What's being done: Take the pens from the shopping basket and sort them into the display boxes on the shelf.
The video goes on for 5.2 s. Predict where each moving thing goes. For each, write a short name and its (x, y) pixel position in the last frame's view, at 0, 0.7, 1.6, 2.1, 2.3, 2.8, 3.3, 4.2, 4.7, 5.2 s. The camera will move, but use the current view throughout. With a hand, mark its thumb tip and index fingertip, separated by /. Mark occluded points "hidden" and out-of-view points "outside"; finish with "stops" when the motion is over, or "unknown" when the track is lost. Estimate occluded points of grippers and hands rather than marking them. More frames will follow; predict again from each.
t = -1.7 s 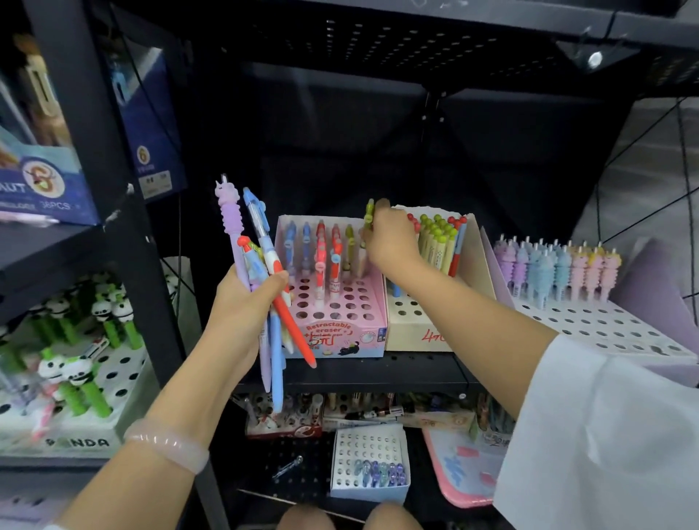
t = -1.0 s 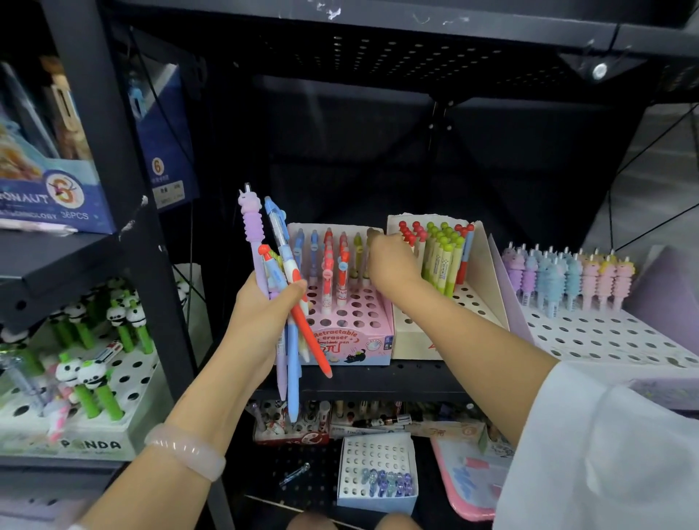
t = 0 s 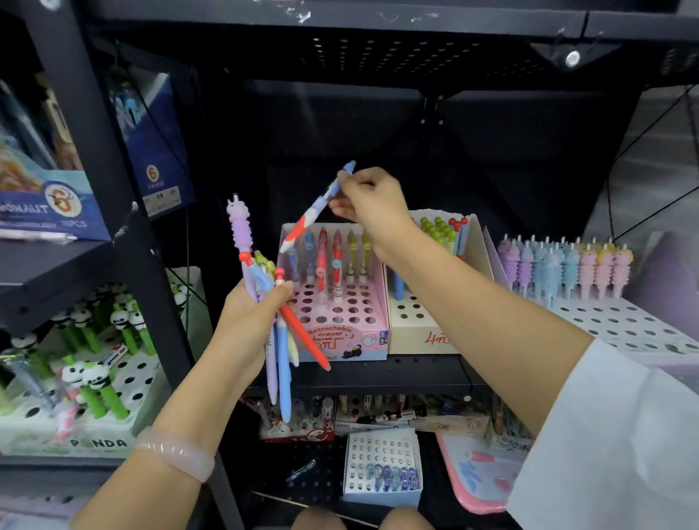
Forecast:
blue and white eraser pen: (319, 205) (311, 241) (300, 257) (307, 256) (308, 261) hidden hidden (310, 255) stops
red and blue ball-top pen: (286, 313) (270, 315) (272, 315) (272, 315) (271, 315) (301, 310) (337, 287) (475, 237) (464, 254) hidden
purple unicorn pen: (245, 257) (225, 261) (228, 259) (226, 261) (226, 261) (257, 252) (299, 244) (383, 245) (375, 244) (421, 241)
white and blue ball-top pen: hidden (267, 347) (268, 346) (266, 344) (265, 345) (295, 349) (324, 347) (401, 338) (395, 336) (426, 348)
green and white eraser pen: (278, 304) (261, 307) (260, 306) (260, 306) (259, 307) hidden hidden (398, 301) (394, 302) (429, 313)
purple unicorn pen with blue head: (271, 344) (252, 345) (254, 344) (253, 343) (253, 344) (281, 344) (311, 340) (388, 325) (382, 326) (413, 335)
left hand: (287, 279)/(288, 282) (268, 282)/(267, 285) (270, 281)/(270, 283) (268, 283)/(268, 283) (269, 282)/(267, 284) (300, 278)/(302, 269) (337, 265)/(336, 268) (412, 273)/(408, 274) (405, 274)/(403, 275) (447, 285)/(440, 284)
right hand: (341, 172)/(343, 184) (309, 222)/(321, 225) (302, 228)/(295, 228) (308, 226)/(305, 230) (311, 234)/(310, 235) (264, 264)/(268, 264) (337, 226)/(335, 239) (485, 199)/(488, 207) (465, 228)/(475, 229) (422, 207)/(419, 232)

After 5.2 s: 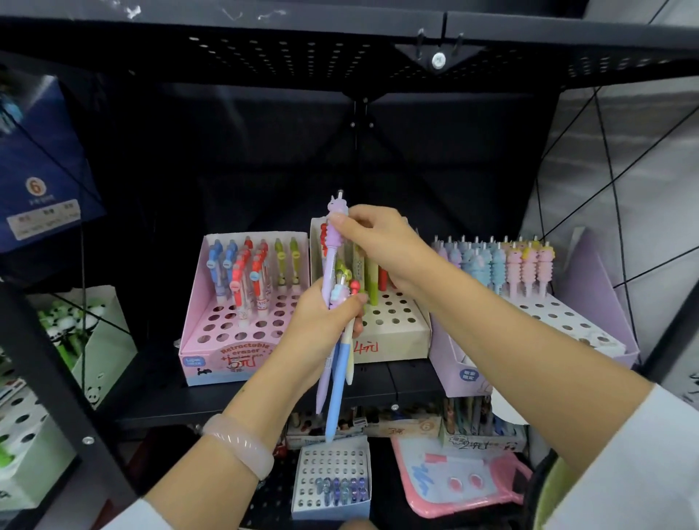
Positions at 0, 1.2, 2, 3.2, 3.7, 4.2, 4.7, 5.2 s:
purple unicorn pen: (332, 249) (444, 278) hidden hidden (446, 277) stops
white and blue ball-top pen: hidden (363, 305) (348, 306) (345, 258) (341, 271) stops
white and blue ball-top pen: (343, 361) (382, 363) (361, 366) (288, 368) (300, 349) (324, 301) (336, 270) (326, 280)
green and white eraser pen: (346, 323) (381, 325) hidden (282, 309) (280, 320) (281, 311) (277, 321) (294, 324)
purple unicorn pen with blue head: (330, 348) (369, 349) (346, 350) (271, 350) (270, 346) (277, 338) (270, 348) (281, 353)
left hand: (364, 293)/(357, 292) (397, 293)/(394, 291) (380, 296)/(377, 297) (293, 293)/(297, 296) (283, 285)/(291, 285) (281, 273)/(289, 269) (278, 281)/(284, 286) (303, 291)/(308, 292)
right hand: (332, 213)/(336, 239) (437, 275)/(457, 286) (340, 260)/(344, 267) (342, 214)/(346, 210) (337, 237)/(346, 220) (316, 296)/(316, 304) (328, 276)/(334, 287) (303, 267)/(300, 283)

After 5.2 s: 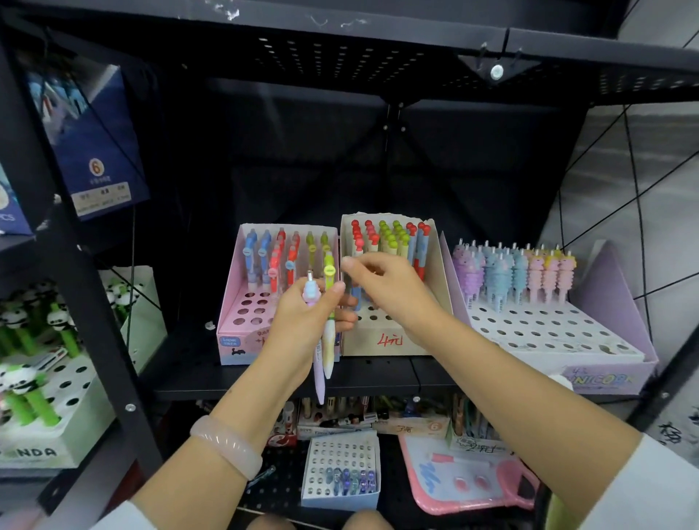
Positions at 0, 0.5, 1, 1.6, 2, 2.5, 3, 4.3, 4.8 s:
green and white eraser pen: (329, 311) (326, 221) (309, 242) (319, 263) (322, 262) (327, 260) (327, 260) (327, 260) hidden
purple unicorn pen with blue head: (316, 338) (271, 319) (242, 304) (239, 300) (261, 302) (399, 261) (517, 247) (485, 280) (485, 280)
left hand: (340, 281)/(342, 283) (273, 253)/(281, 266) (236, 253)/(252, 256) (240, 255)/(257, 257) (268, 263)/(276, 267) (361, 272)/(366, 261) (455, 301)/(458, 280) (462, 315)/(477, 299) (628, 447)/(654, 446)
right hand: (342, 258)/(337, 273) (338, 183)/(340, 189) (305, 216)/(318, 216) (316, 253)/(319, 254) (286, 244)/(280, 252) (410, 221)/(401, 230) (538, 219)/(534, 222) (499, 281)/(491, 249) (633, 413)/(615, 418)

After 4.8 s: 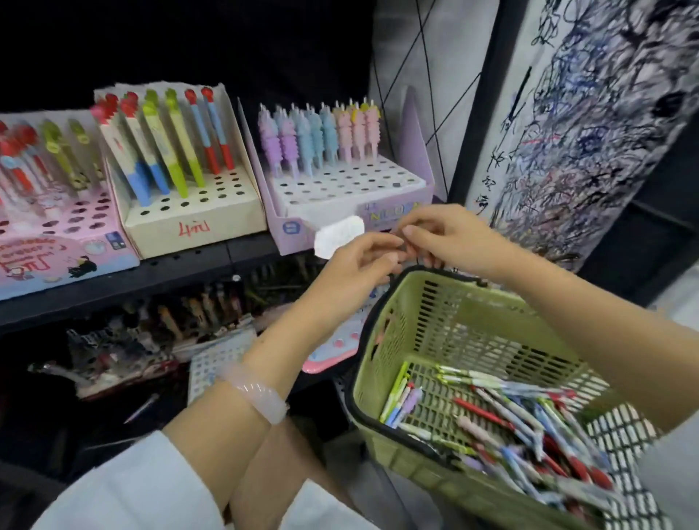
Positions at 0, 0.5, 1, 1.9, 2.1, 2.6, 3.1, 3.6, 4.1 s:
green and white eraser pen: hidden hidden hidden hidden hidden hidden (435, 328) (371, 252) (222, 215)
green and white eraser pen: hidden hidden hidden hidden hidden hidden (435, 286) (352, 224) (201, 180)
purple unicorn pen: (405, 409) (405, 409) (405, 409) hidden hidden hidden hidden (338, 292) (198, 265)
green ball-top pen: (394, 391) (394, 391) (394, 391) hidden hidden hidden (418, 310) (326, 276) (180, 251)
white and blue ball-top pen: (399, 404) (399, 404) (399, 404) (393, 410) (390, 412) (404, 399) (428, 338) (309, 298) (106, 270)
left hand: (394, 254)/(407, 244) (434, 344)/(442, 339) (427, 344)/(436, 340) (422, 333)/(438, 328) (421, 332)/(437, 326) (417, 329)/(434, 324) (441, 353)/(436, 313) (368, 288)/(373, 267) (235, 240)/(238, 243)
right hand: (404, 228)/(391, 236) (468, 388)/(461, 359) (463, 385)/(462, 365) (401, 387)/(419, 388) (386, 384)/(411, 386) (389, 377)/(399, 381) (405, 311)/(408, 305) (337, 230)/(308, 245) (227, 160)/(210, 161)

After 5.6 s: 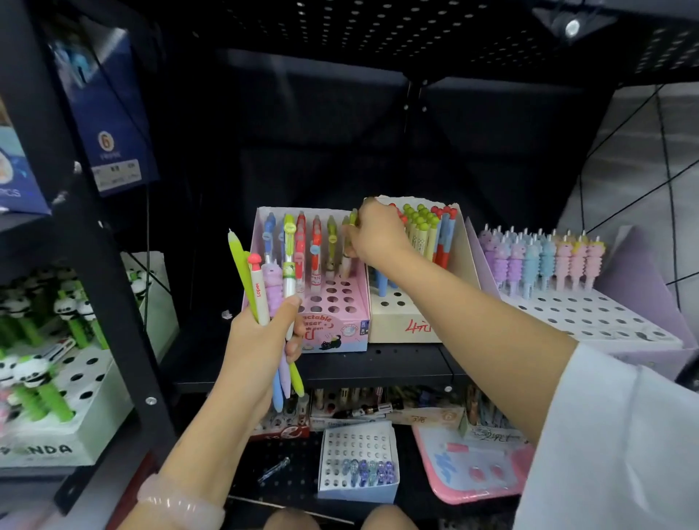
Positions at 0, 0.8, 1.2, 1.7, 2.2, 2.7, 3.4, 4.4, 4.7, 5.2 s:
green and white eraser pen: (289, 268) (312, 272) (343, 234) (343, 249) (335, 252) stops
purple unicorn pen: (278, 326) (299, 329) (283, 332) (287, 332) (323, 333) (533, 244) (511, 276) (514, 273) stops
green ball-top pen: hidden hidden hidden hidden hidden (445, 302) (463, 317) (453, 245) (435, 257) (437, 260)
green ball-top pen: (262, 311) (284, 316) (269, 318) (272, 320) (307, 321) (437, 313) (458, 314) (382, 303) (377, 308) (397, 318)
white and blue ball-top pen: (266, 331) (286, 334) (272, 338) (276, 340) (308, 338) (427, 330) (438, 339) (368, 341) (364, 345) (378, 348)
left hand: (292, 296)/(294, 311) (314, 299)/(322, 314) (303, 300)/(291, 319) (300, 296)/(295, 323) (330, 287)/(341, 304) (451, 288)/(458, 290) (467, 292)/(475, 291) (386, 295)/(404, 297) (383, 299)/(398, 296) (399, 301)/(411, 309)
right hand: (347, 224)/(356, 220) (311, 230)/(308, 241) (346, 200)/(350, 199) (333, 237)/(339, 243) (319, 287)/(316, 302) (547, 208)/(541, 215) (498, 271)/(509, 268) (459, 216)/(460, 227) (432, 240)/(440, 250) (414, 294)/(395, 280)

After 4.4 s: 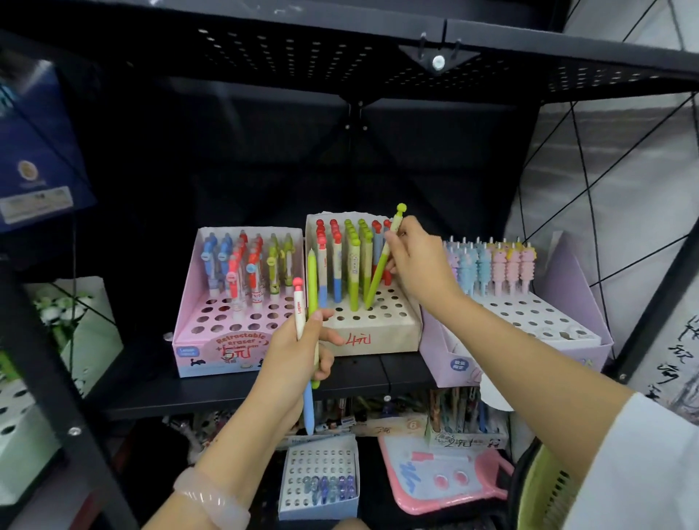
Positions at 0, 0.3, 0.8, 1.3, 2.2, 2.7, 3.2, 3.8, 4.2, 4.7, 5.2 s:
green ball-top pen: (384, 257) (371, 269) (371, 272) (371, 272) (371, 272) (371, 272) (371, 272) (371, 272) (371, 272) hidden hidden
green ball-top pen: (313, 317) (309, 322) (327, 331) (376, 256) (364, 271) (357, 279) (357, 279) (357, 279) (357, 279) hidden hidden
white and blue ball-top pen: (304, 355) (299, 360) (312, 362) (300, 357) (320, 317) (345, 260) (345, 260) (338, 271) (338, 271) hidden hidden
left hand: (317, 309)/(335, 311) (313, 314)/(328, 310) (327, 314)/(340, 322) (297, 317)/(306, 325) (321, 306)/(329, 303) (293, 295)/(298, 276) (293, 298)/(299, 279) (385, 332)/(401, 326) (591, 474)/(614, 481) outside outside
right hand: (387, 229)/(390, 240) (366, 253)/(376, 262) (344, 307)/(325, 294) (364, 274)/(365, 285) (322, 269)/(316, 272) (347, 221)/(355, 229) (346, 226)/(349, 201) (390, 271)/(379, 252) (613, 477)/(593, 472) outside outside

